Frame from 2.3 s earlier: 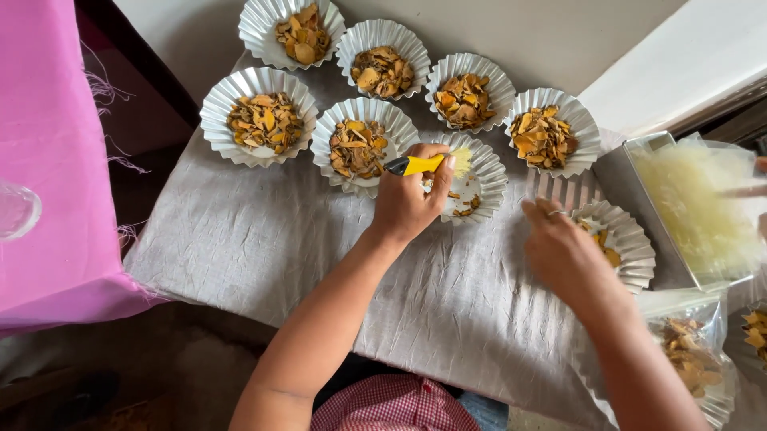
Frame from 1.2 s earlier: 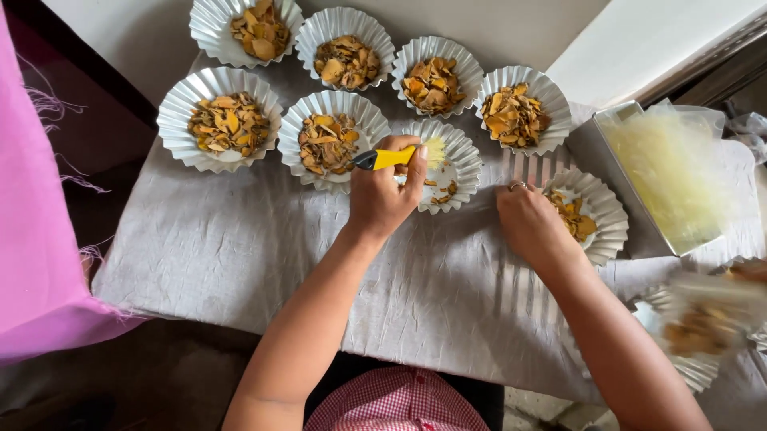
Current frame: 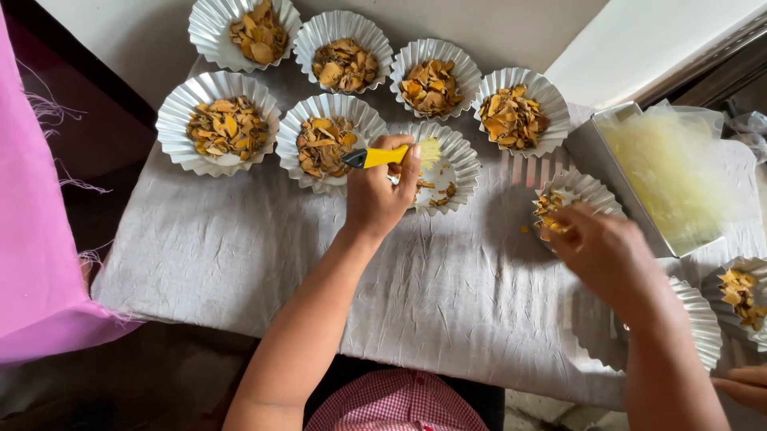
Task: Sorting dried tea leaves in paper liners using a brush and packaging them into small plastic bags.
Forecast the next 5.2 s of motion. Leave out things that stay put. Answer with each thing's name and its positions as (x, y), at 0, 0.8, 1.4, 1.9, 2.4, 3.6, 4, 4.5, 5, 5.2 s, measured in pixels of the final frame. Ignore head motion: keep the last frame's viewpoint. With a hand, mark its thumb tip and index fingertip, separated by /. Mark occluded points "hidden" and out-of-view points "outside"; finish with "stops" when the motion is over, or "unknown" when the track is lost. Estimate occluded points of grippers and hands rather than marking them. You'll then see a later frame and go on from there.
yellow-handled brush: (391, 154) (397, 157) (401, 173) (360, 143) (351, 140) (356, 153) (399, 171) (376, 163) (366, 159) (371, 160)
left hand: (416, 152)/(412, 145) (425, 152)/(421, 143) (429, 161)/(427, 148) (390, 131)/(387, 118) (379, 127)/(376, 115) (388, 145)/(384, 132) (423, 156)/(423, 142) (403, 153)/(400, 137) stops
right hand: (551, 236)/(547, 225) (517, 247)/(507, 233) (531, 190)/(537, 180) (479, 179)/(476, 159) (408, 184)/(401, 169) (557, 179)/(552, 171) (499, 179)/(491, 164) (431, 185)/(434, 179) (435, 195)/(431, 187) (439, 205)/(436, 193)

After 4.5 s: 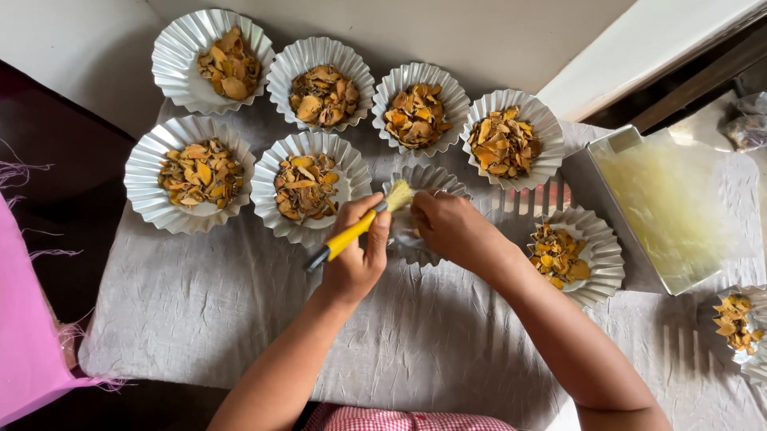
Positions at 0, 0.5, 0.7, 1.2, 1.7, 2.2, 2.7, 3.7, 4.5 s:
yellow-handled brush: (357, 229) (346, 225) (351, 226) (348, 226) (355, 232) (365, 232) (365, 227) (349, 231) (252, 236)
nearly empty fluted metal cup: (423, 213) (423, 213) (423, 213) (423, 213) (423, 213) (423, 213) (423, 213) (423, 213) (454, 224)
left hand: (384, 217)/(381, 198) (378, 215)/(372, 193) (383, 218)/(376, 194) (379, 217)/(373, 193) (384, 226)/(385, 207) (392, 224)/(388, 206) (394, 217)/(389, 200) (384, 222)/(383, 208) (285, 229)/(300, 223)
right hand: (419, 228)/(422, 220) (423, 244)/(419, 233) (427, 248)/(424, 234) (406, 246)/(405, 238) (429, 210)/(428, 202) (555, 243)/(551, 240) (431, 233)/(427, 228) (476, 223)/(474, 214) (458, 280)/(452, 265)

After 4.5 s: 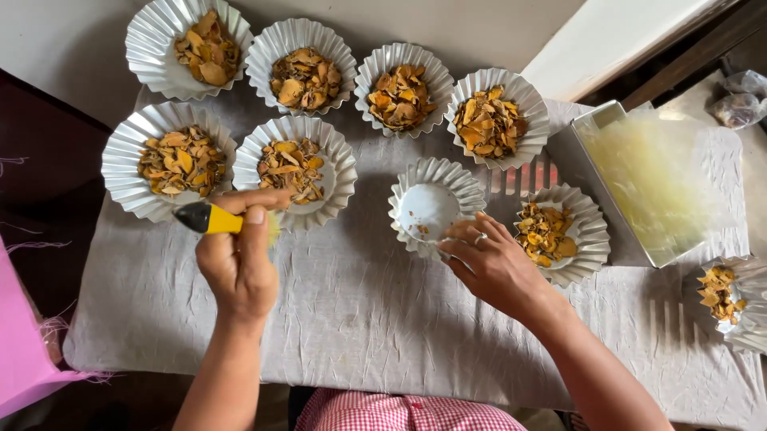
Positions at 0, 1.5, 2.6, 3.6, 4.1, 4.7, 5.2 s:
yellow-handled brush: (225, 220) (277, 131) stops
nearly empty fluted metal cup: (436, 206) (717, 363) (717, 363) (717, 363) (717, 363) (717, 363) hidden
fluted metal cup of dried slices: (561, 233) (539, 235) (421, 196) (431, 197) stops
small clear plastic bag: hidden hidden hidden (474, 243) (455, 261) (498, 209) (480, 191)
left hand: (260, 214)/(276, 207) (368, 187)/(365, 155) (411, 254)/(392, 209) (450, 268)/(445, 207) (446, 272)/(447, 279) (399, 222)/(403, 194) (424, 232)/(423, 190)
right hand: (444, 263)/(437, 248) (517, 276)/(509, 277) unknown

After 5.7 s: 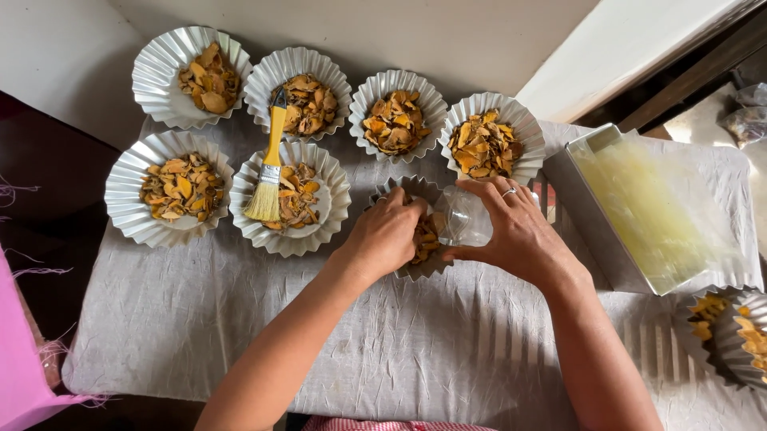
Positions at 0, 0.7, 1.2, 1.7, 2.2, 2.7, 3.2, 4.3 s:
small clear plastic bag: (466, 217) (449, 221) (447, 220) (442, 217) (437, 222) (442, 221) (451, 221) (490, 217)
left hand: (405, 238)/(418, 216) (425, 221)/(422, 204) (410, 226)/(415, 198) (415, 224)/(419, 194) (401, 227)/(415, 192) (414, 218)/(432, 190) (432, 222)/(460, 209) (426, 225)/(427, 208)
right hand: (446, 263)/(460, 183) (423, 266)/(443, 183) (417, 260)/(443, 179) (417, 261)/(438, 181) (416, 262)/(434, 185) (418, 259)/(445, 180) (416, 258)/(451, 175) (444, 246)/(487, 170)

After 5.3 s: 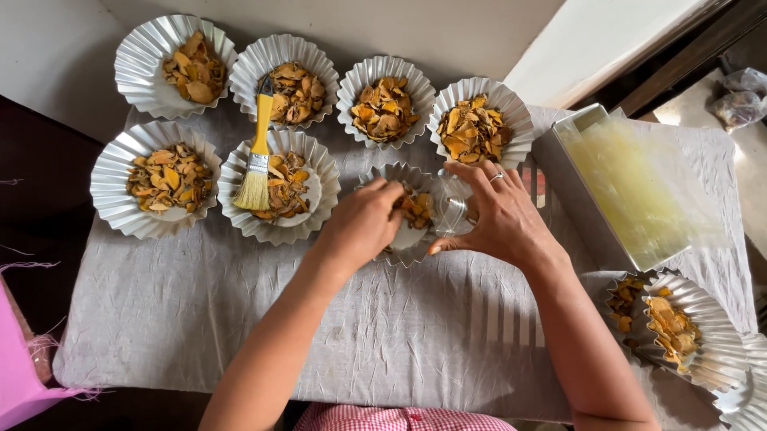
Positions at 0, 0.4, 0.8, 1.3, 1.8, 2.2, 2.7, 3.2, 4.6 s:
small clear plastic bag: (455, 208) (432, 210) (428, 209) (427, 210) (477, 197) (479, 204) (454, 214) (456, 216) (445, 218)
left hand: (394, 217)/(400, 204) (405, 226)/(404, 212) (399, 218)/(405, 182) (418, 215)/(413, 193) (410, 212)/(410, 196) (403, 236)/(403, 213) (399, 250)/(408, 220) (395, 228)/(398, 225) (443, 241)/(429, 223)
right hand: (429, 257)/(448, 166) (412, 251)/(425, 168) (402, 251)/(423, 162) (399, 249)/(425, 169) (427, 235)/(470, 151) (439, 237)/(476, 159) (429, 261)/(449, 179) (426, 265)/(457, 179) (432, 232)/(445, 180)

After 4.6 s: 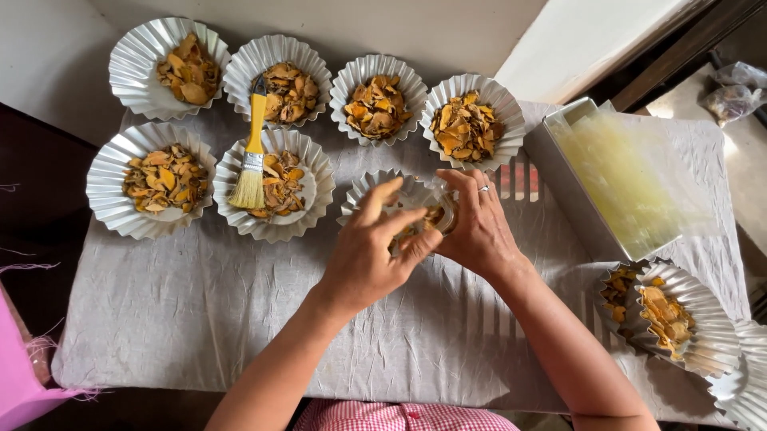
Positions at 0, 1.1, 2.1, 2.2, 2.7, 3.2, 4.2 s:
small clear plastic bag: (441, 211) (462, 196) (452, 211) (449, 212) (445, 214) (447, 211) (461, 203)
left hand: (438, 232)/(424, 216) (400, 229)/(408, 212) (397, 243)/(404, 236) (400, 237)/(406, 230) (436, 214)/(446, 209) (391, 230)/(406, 212) (402, 243)/(407, 227)
right hand: (428, 226)/(441, 173) (430, 226)/(463, 155) (425, 245)/(447, 170) (423, 249)/(446, 174) (415, 254)/(442, 174) (419, 249)/(448, 169) (430, 244)/(460, 164)

